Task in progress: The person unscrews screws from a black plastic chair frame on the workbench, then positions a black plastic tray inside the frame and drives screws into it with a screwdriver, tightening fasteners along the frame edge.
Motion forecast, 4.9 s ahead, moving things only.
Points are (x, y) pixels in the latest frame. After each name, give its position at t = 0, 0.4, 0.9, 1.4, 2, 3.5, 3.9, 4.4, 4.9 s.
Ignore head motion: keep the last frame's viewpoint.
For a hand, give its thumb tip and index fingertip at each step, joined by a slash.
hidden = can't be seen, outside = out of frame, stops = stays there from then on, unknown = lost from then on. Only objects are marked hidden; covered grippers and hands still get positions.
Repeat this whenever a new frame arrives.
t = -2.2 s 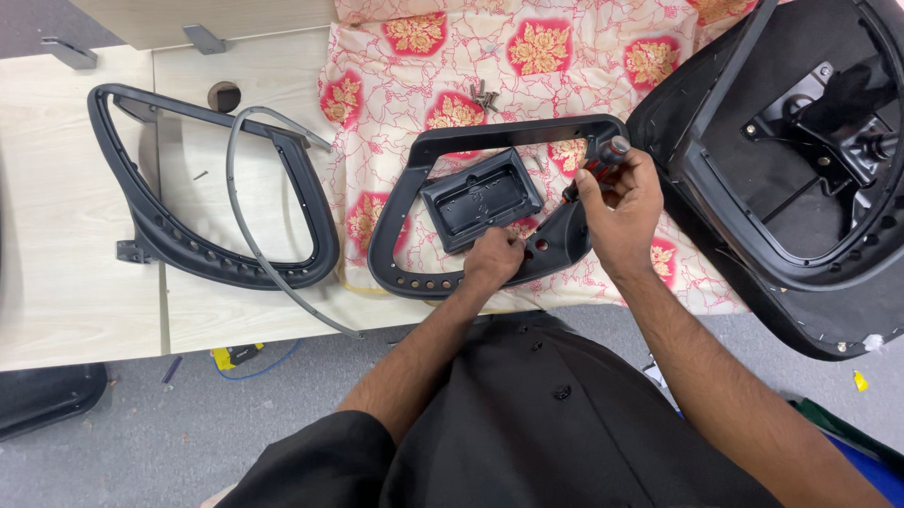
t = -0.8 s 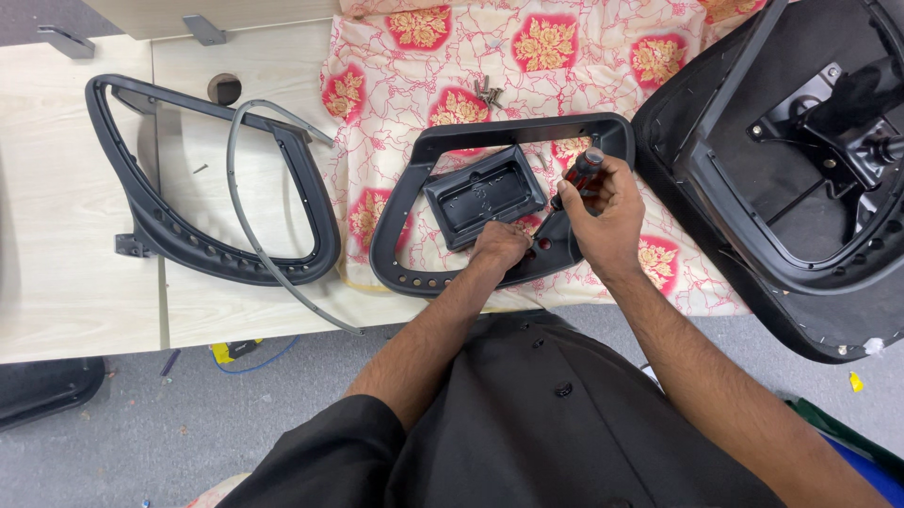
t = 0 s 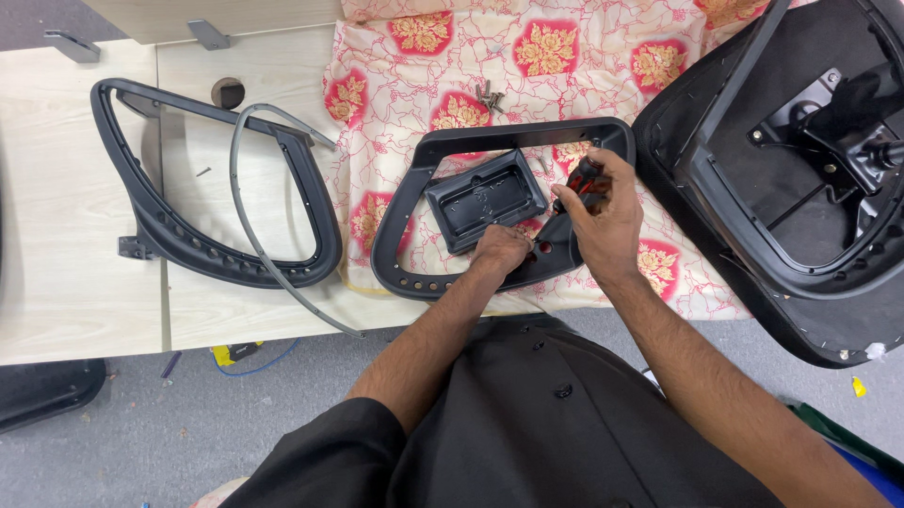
left hand: (529, 248)/(527, 254) (531, 247)/(529, 251) (531, 245)/(529, 251) (531, 247)/(531, 249) (523, 259)/(521, 251) (515, 255)/(516, 256) (508, 262)/(511, 258) (521, 251)/(519, 255) (517, 252)/(517, 254)
right hand: (556, 189)/(590, 153) (568, 181)/(590, 147) (578, 174)/(592, 142) (563, 178)/(575, 141) (554, 181)/(578, 149) (568, 187)/(595, 154) (580, 192)/(599, 156) (595, 195)/(605, 156) (596, 189)/(608, 156)

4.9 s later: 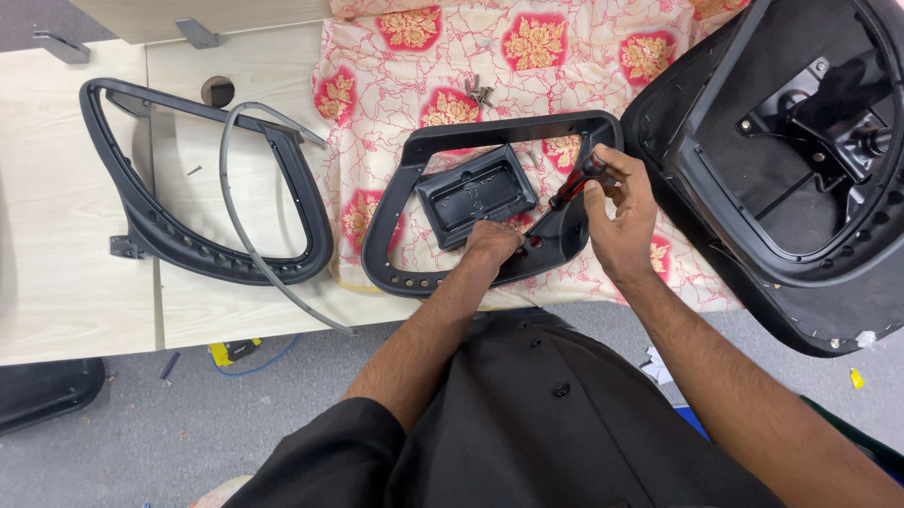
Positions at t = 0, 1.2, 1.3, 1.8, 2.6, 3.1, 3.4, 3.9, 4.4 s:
red and black screwdriver: (569, 188) (564, 188) (563, 187) (565, 187) (570, 188) (574, 193) (560, 190) (550, 190) (549, 190)
right hand: (589, 184)/(601, 151) (570, 184)/(594, 156) (568, 183)/(591, 155) (583, 177)/(599, 152) (587, 183)/(601, 156) (571, 185)/(599, 159) (560, 186)/(582, 157) (556, 186)/(568, 156) (557, 181)/(567, 153)

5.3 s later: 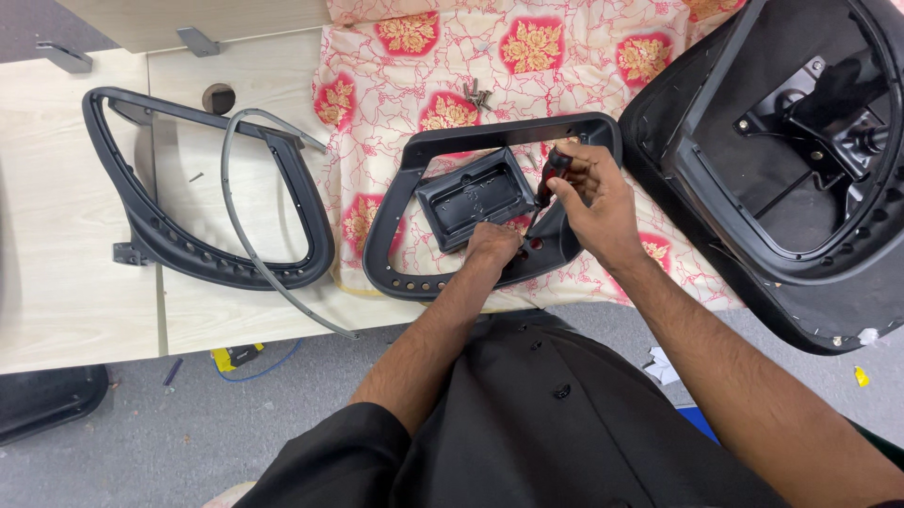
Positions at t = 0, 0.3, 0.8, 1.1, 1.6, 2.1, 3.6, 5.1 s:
red and black screwdriver: (548, 185) (554, 186) (551, 186) (553, 186) (563, 188) (569, 191) (552, 192) (556, 192)
left hand: (501, 257)/(508, 251) (500, 253)/(508, 250) (500, 253)/(509, 248) (498, 256)/(509, 250) (496, 257)/(498, 253) (501, 248)/(505, 248) (521, 240)/(517, 243) (517, 237)/(517, 240)
right hand: (551, 183)/(561, 150) (555, 182)/(573, 152) (536, 179)/(566, 151) (555, 185)/(574, 150) (568, 185)/(586, 153) (578, 186)/(598, 156) (543, 191)/(568, 162) (555, 189)/(578, 166)

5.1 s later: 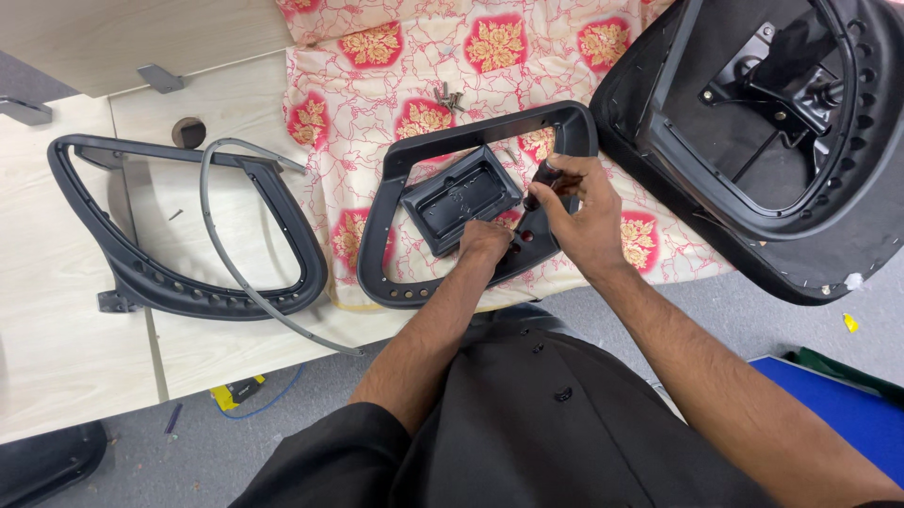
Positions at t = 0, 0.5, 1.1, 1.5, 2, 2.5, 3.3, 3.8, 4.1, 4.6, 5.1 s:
red and black screwdriver: (537, 192) (536, 194) (530, 205) (530, 209) (534, 201) (532, 204) (526, 210) (520, 214) (514, 216) (516, 210) (518, 207)
black plastic chair frame with holes: (477, 203) (474, 208) (468, 216) (472, 215) (473, 219) (474, 223) (468, 232) stops
left hand: (505, 237)/(505, 240) (492, 251)/(498, 248) (501, 236)/(495, 246) (494, 242)/(496, 244) (500, 241)/(506, 233) (501, 251)/(509, 233) (529, 222)/(516, 193) (523, 229)/(513, 192) (521, 230)/(506, 196) (521, 226)/(496, 182) (529, 228)/(490, 179)
right hand: (536, 189)/(555, 163) (535, 195)/(556, 168) (527, 206)/(553, 177) (532, 210)/(554, 183) (533, 199)/(554, 176) (536, 204)/(551, 180) (532, 211)/(536, 187) (524, 219)/(528, 194) (512, 221)/(519, 197) (517, 222)/(522, 195) (523, 225)/(524, 195)

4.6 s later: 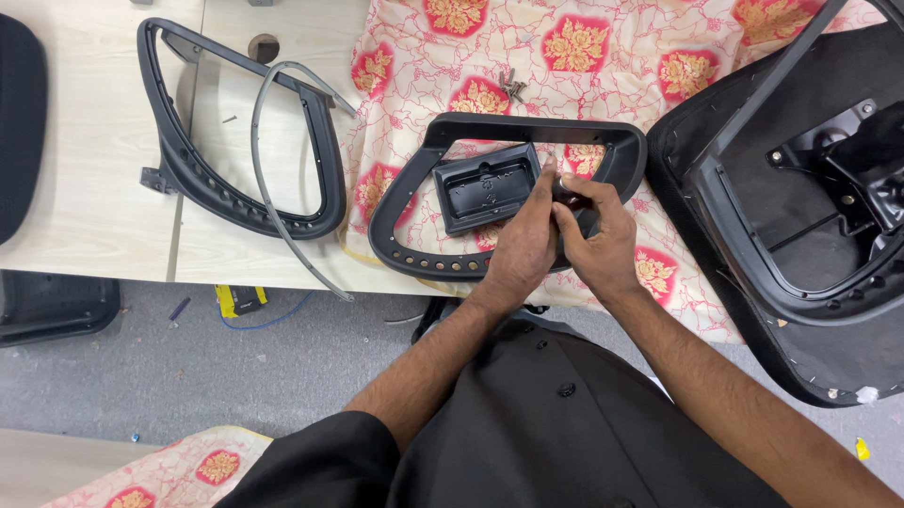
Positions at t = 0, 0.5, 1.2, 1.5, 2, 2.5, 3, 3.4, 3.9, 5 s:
red and black screwdriver: (559, 196) (562, 195) (557, 193) (555, 194) (551, 202) (568, 192) (657, 189) (629, 267) (610, 276) (597, 270)
black plastic chair frame with holes: (507, 198) (507, 198) (507, 198) (507, 198) (507, 198) (507, 198) (511, 203) (504, 196) (493, 188) (482, 164)
black plastic tray: (489, 188) (489, 188) (489, 188) (489, 188) (489, 188) (489, 188) (489, 188) (489, 188) (489, 188) (480, 168)
left hand: (559, 214)/(548, 163) (565, 220)/(542, 160) (553, 214)/(553, 165) (554, 218)/(550, 168) (554, 217)/(537, 169) (491, 214)/(497, 188) (411, 240)/(375, 214) (386, 224)/(367, 204) (381, 188)/(362, 162) (439, 167)/(428, 144)
right hand: (556, 209)/(569, 183) (562, 212)/(572, 182) (555, 208)/(568, 183) (548, 206)/(564, 182) (545, 216)/(555, 192) (576, 181)/(591, 160) (669, 168)/(676, 150) (598, 210)/(607, 232) (582, 234)/(587, 242) (575, 222)/(611, 216)

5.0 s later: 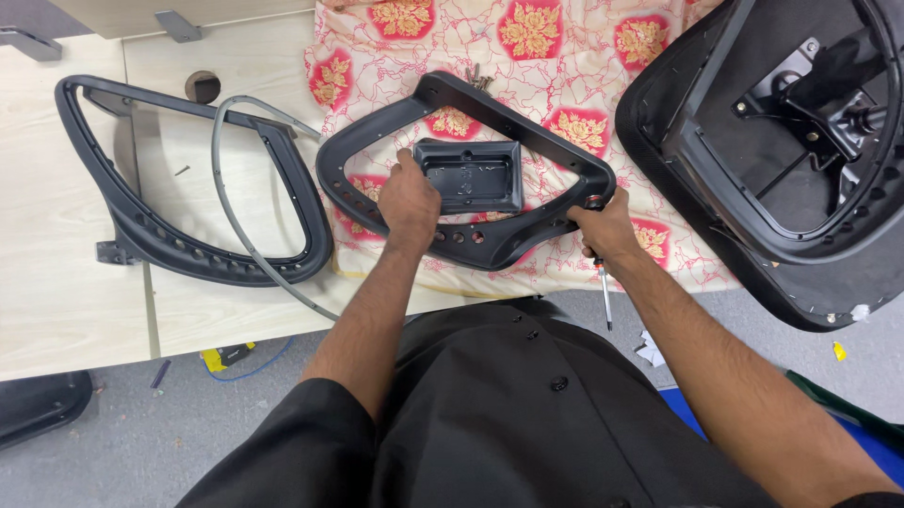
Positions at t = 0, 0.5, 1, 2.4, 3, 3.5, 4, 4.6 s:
red and black screwdriver: (599, 254) (607, 200) (599, 186) (613, 167) (581, 176) (584, 162) (601, 131) (613, 121)
small screw: hidden hidden hidden (533, 173) (535, 171) (533, 168) (511, 161) (506, 164)
left hand: (421, 179)/(406, 158) (445, 191)/(452, 185) (446, 190)/(452, 192) (526, 192)/(522, 172) (529, 177)/(529, 161) (523, 168)/(532, 168) (502, 168)/(511, 166) (494, 170)/(501, 166)
right hand: (568, 210)/(601, 197) (585, 204)/(607, 187) (590, 193)/(592, 162) (566, 162)/(565, 154) (552, 182)/(545, 169) (557, 169)/(555, 146) (624, 98)/(614, 98) (664, 82)/(645, 80)

